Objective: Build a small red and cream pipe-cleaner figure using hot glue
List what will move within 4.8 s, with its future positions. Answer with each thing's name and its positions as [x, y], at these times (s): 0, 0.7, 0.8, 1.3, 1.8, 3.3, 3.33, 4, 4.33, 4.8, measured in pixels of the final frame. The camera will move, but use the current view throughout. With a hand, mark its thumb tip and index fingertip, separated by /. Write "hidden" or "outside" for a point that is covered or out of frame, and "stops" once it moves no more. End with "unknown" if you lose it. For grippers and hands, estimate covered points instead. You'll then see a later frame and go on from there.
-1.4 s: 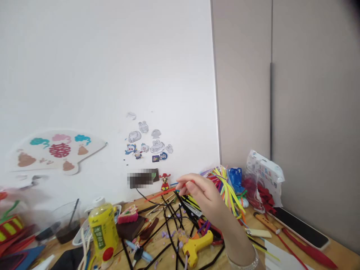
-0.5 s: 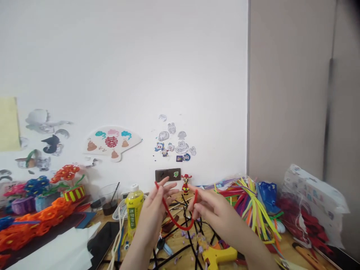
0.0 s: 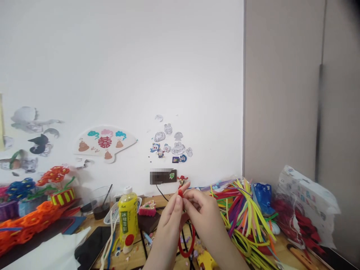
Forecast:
red pipe cleaner: [186, 254] [191, 243] [192, 244] [193, 241] [192, 244] [192, 248] [192, 248] [196, 243] [172, 205] [168, 210]
left hand: [182, 195]/[186, 184] [185, 199]/[192, 192] [186, 200]/[194, 193] [182, 199]/[189, 189] [183, 200]/[187, 193] [182, 200]/[187, 203] [182, 200]/[186, 203] [177, 199]/[180, 200] [159, 194]/[162, 198] [139, 208]/[145, 213]
right hand: [183, 199]/[179, 204] [180, 202]/[176, 217] [181, 204]/[174, 215] [181, 202]/[181, 213] [184, 201]/[187, 214] [183, 199]/[185, 216] [183, 199]/[184, 214] [179, 199]/[178, 214] [181, 202]/[186, 222] [188, 200]/[191, 212]

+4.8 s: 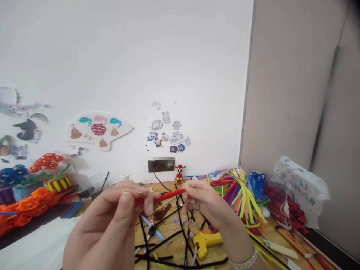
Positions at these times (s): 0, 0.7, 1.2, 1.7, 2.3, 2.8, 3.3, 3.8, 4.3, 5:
red pipe cleaner: [164, 197] [173, 192] [198, 192] [205, 191] [207, 192] [201, 198] [182, 202] [184, 212] [183, 220] [180, 218]
left hand: [132, 195]/[139, 200] [141, 194]/[146, 199] [195, 217]/[207, 230] [209, 223]/[218, 237] [210, 223]/[220, 238] [192, 200]/[195, 215] [177, 191]/[181, 194] [182, 196]/[188, 203] [185, 200]/[192, 204] [184, 194]/[187, 201]
right hand: [185, 188]/[188, 199] [195, 180]/[199, 189] [203, 169]/[202, 175] [208, 165]/[207, 171] [209, 166]/[209, 174] [203, 169]/[199, 176] [183, 191]/[181, 193] [184, 200]/[185, 205] [185, 203]/[184, 216] [180, 202]/[181, 220]

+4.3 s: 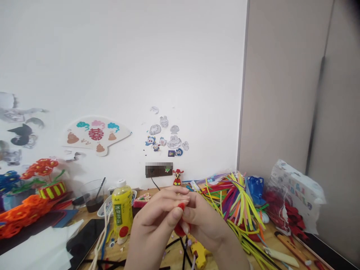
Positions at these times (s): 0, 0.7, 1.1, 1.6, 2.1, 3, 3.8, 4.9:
red pipe cleaner: [179, 227] [176, 226] [185, 219] [169, 213] [167, 214] [160, 222] [154, 222] [154, 222]
left hand: [181, 206]/[189, 210] [180, 200]/[183, 208] [177, 197]/[178, 202] [167, 203]/[167, 212] [161, 209]/[157, 214] [148, 204]/[145, 210] [141, 205]/[135, 210] [141, 204]/[135, 209]
right hand: [181, 210]/[180, 223] [177, 209]/[177, 227] [175, 204]/[169, 215] [172, 206]/[163, 216] [170, 205]/[163, 210] [162, 213]/[161, 230] [157, 217]/[154, 230] [159, 210]/[152, 228]

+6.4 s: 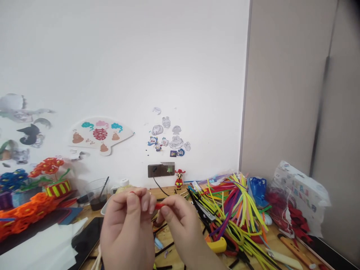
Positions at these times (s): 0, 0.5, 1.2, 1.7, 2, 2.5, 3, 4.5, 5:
red pipe cleaner: [158, 205] [165, 204] [182, 216] [182, 197] [182, 197] [185, 195] [182, 230] [185, 259] [185, 255]
left hand: [138, 191]/[138, 199] [161, 188]/[160, 195] [184, 199]/[179, 217] [184, 198]/[186, 197] [183, 201]/[189, 196] [183, 199]/[190, 202] [180, 230]/[183, 242] [180, 266]/outside [183, 258]/outside
right hand: [162, 207]/[158, 213] [178, 203]/[169, 209] [182, 202]/[177, 202] [185, 187]/[186, 193] [186, 187]/[186, 194] [187, 186]/[188, 194] [186, 229]/[186, 239] [189, 263]/outside [186, 258]/outside

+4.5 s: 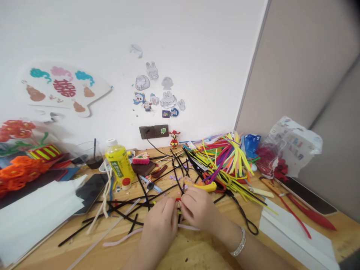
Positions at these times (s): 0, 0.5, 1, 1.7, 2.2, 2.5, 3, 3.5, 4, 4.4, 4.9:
left hand: [174, 205]/[177, 213] [176, 199]/[178, 209] [179, 198]/[177, 208] [181, 199]/[178, 207] [177, 195]/[177, 206] [177, 194]/[176, 207] [182, 198]/[181, 203] [180, 202]/[184, 203] [180, 201]/[184, 203] [182, 202]/[185, 209] [180, 200]/[183, 207]
right hand: [182, 202]/[184, 212] [179, 199]/[179, 208] [177, 200]/[178, 202] [178, 197]/[176, 200] [177, 198]/[174, 201] [177, 199]/[176, 205] [176, 198]/[173, 196] [180, 199]/[174, 198] [179, 199]/[178, 201] [179, 199]/[181, 208] [180, 199]/[179, 205]

